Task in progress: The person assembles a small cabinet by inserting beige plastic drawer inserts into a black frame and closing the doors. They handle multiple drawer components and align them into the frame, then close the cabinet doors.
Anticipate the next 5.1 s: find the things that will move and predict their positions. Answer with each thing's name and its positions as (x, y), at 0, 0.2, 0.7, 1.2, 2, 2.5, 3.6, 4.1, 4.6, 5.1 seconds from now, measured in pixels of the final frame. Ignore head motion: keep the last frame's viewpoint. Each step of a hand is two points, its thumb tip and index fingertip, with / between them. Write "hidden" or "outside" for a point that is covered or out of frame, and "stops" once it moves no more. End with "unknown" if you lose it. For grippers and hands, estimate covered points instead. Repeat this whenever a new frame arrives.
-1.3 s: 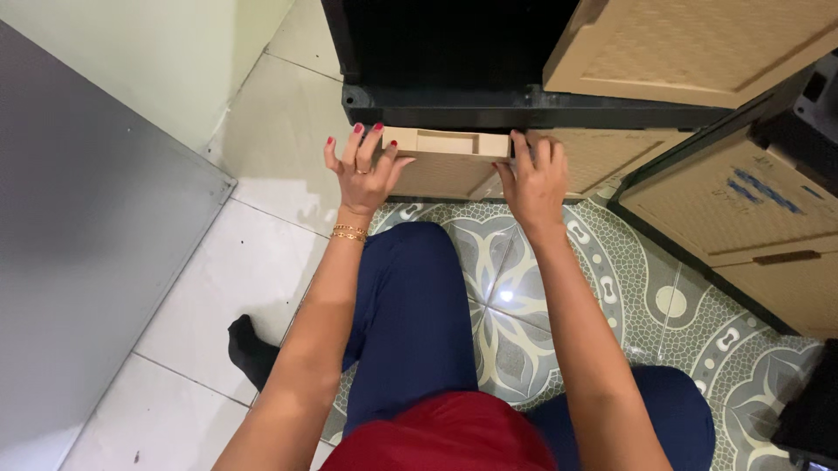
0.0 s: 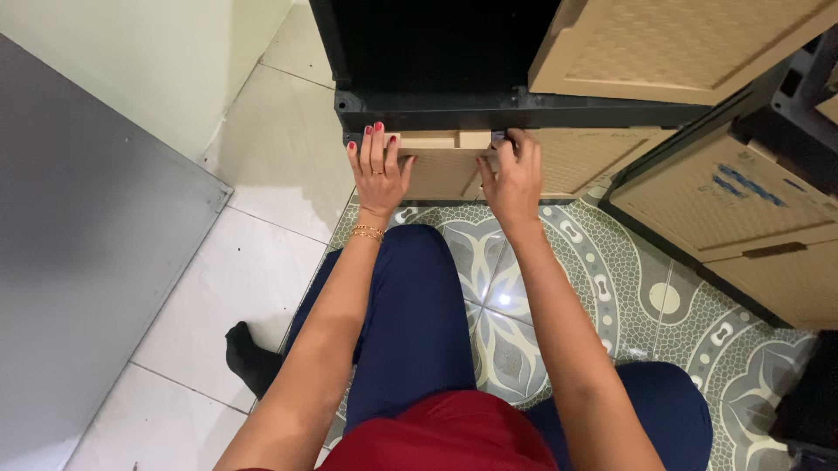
beige woven-pattern cabinet door panel: (437, 166) (438, 166) (460, 155) (459, 61) (446, 31) (451, 34) (430, 29) stops
left hand: (412, 156)/(394, 139) (411, 158)/(396, 142) (434, 141)/(418, 125) (471, 115)/(452, 79) (473, 77)/(441, 32) (475, 69)/(444, 19) (467, 65)/(439, 14) (468, 66)/(448, 15) (464, 77)/(445, 25) (461, 81)/(440, 31)
right hand: (481, 161)/(495, 146) (483, 165)/(499, 145) (496, 176)/(506, 171) (559, 88)/(597, 51) (551, 11)/outside (555, 4)/outside outside outside (535, 1)/outside (531, 16)/(563, 18)

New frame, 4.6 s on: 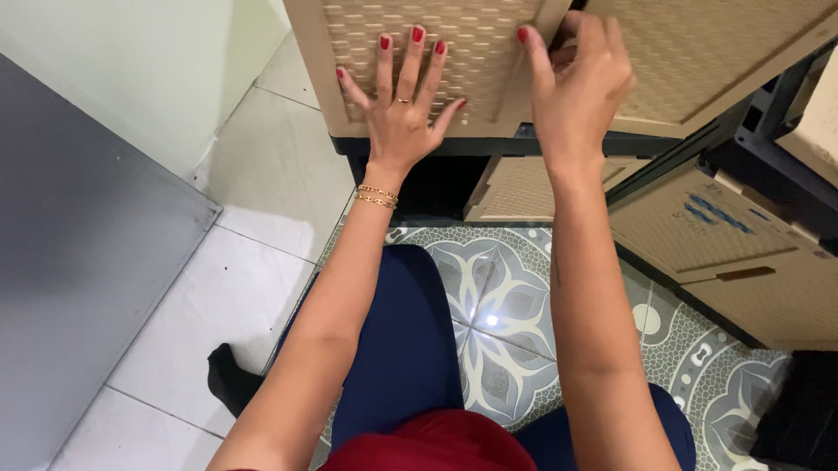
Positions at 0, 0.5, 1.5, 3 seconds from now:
beige woven-pattern cabinet door panel: (426, 55) (424, 54) (413, 50) (406, 41)
left hand: (458, 97)/(441, 48) (455, 101)/(436, 54) (488, 96)/(461, 46) (456, 62)/(399, 20)
right hand: (527, 31)/(557, 29) (523, 44)/(552, 48) (568, 13)/outside (502, 45)/(524, 46)

